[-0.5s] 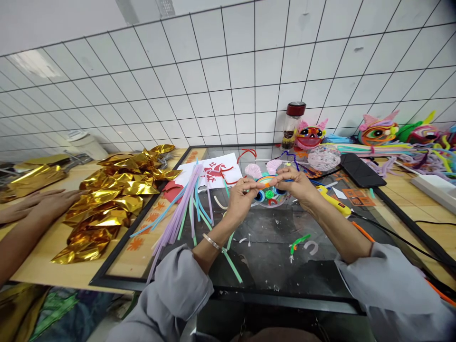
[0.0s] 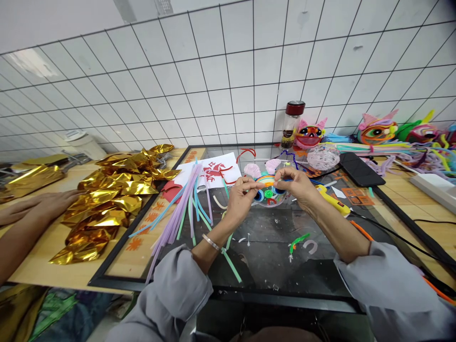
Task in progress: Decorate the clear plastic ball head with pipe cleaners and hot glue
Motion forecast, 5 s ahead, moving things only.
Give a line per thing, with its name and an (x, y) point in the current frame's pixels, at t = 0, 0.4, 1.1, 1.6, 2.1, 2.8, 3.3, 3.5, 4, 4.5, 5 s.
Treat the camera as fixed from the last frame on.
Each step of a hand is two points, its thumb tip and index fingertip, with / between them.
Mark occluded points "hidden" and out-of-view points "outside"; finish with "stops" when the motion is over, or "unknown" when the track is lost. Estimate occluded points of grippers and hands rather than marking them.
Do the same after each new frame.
left hand: (258, 189)/(265, 185) (258, 189)/(265, 185) (258, 188)/(267, 188) (258, 188)/(266, 185) (257, 189)/(260, 174) (257, 189)/(259, 186) (258, 188)/(257, 184) (258, 188)/(258, 185) (257, 189)/(262, 189) stops

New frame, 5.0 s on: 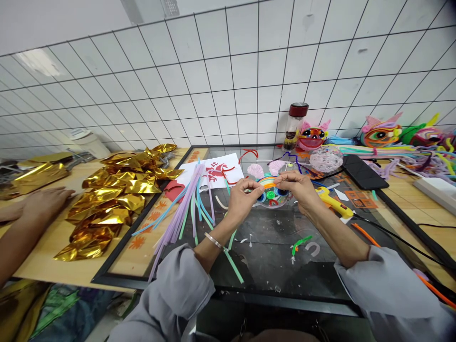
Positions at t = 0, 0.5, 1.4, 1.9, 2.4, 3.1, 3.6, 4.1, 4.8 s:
left hand: (263, 188)/(261, 191) (261, 189)/(259, 187) (261, 189)/(260, 187) (263, 188)/(254, 182) stops
right hand: (277, 184)/(275, 182) (277, 185)/(276, 181) (276, 185)/(275, 182) (278, 184)/(284, 176) (278, 188)/(282, 179) (276, 189)/(278, 186) (277, 188)/(276, 185) (274, 185)/(276, 186) (276, 187)/(280, 187)

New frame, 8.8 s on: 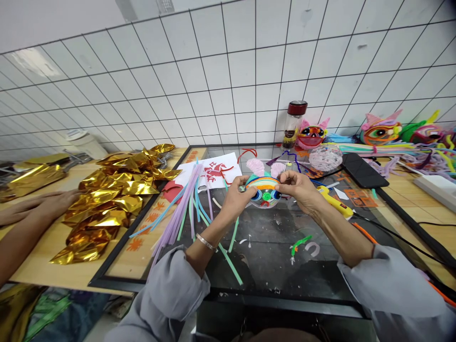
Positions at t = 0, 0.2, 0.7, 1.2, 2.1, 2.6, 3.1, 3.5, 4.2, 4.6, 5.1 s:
right hand: (273, 188)/(283, 183) (273, 189)/(283, 183) (273, 189)/(282, 183) (273, 189)/(282, 183) (271, 187)/(281, 184) (269, 183)/(280, 187) (264, 188)/(280, 187) stops

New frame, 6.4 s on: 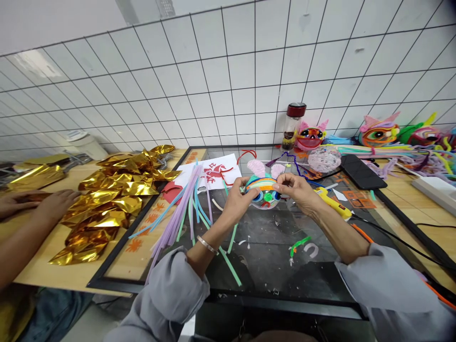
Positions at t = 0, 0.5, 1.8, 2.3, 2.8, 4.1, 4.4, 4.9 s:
left hand: (258, 189)/(253, 180) (258, 190)/(253, 180) (257, 190)/(253, 181) (259, 189)/(255, 181) (259, 190)/(255, 181) (257, 189)/(252, 181) (257, 189)/(251, 181) (250, 183)/(247, 184)

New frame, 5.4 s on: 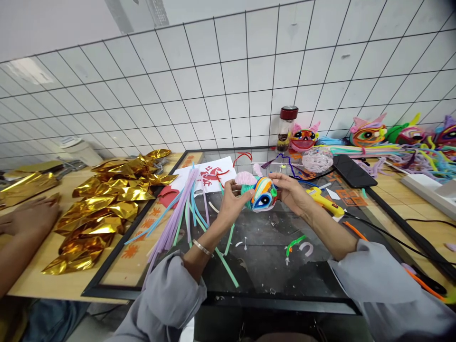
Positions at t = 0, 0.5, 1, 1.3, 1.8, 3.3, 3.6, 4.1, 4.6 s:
ball head decorated with pipe cleaners and pink ears: (258, 192) (258, 195) (260, 195) (262, 197) (262, 199) (254, 194) (256, 196) (261, 202) (262, 201)
yellow hot glue gun: (328, 204) (328, 204) (328, 204) (328, 204) (328, 204) (310, 197) (311, 175) (306, 178) (299, 181)
left hand: (253, 191)/(239, 182) (259, 200)/(244, 175) (259, 204)/(254, 180) (268, 213)/(264, 181) (268, 221)/(271, 187) (260, 195)/(253, 177) (262, 198)/(254, 179) (268, 203)/(261, 184) (269, 203)/(262, 183)
right hand: (271, 182)/(271, 178) (268, 190)/(269, 177) (270, 188)/(268, 175) (269, 190)/(267, 176) (270, 192)/(266, 177) (306, 199)/(321, 201) (310, 185)/(317, 179) (304, 185)/(310, 182) (299, 187)/(309, 179)

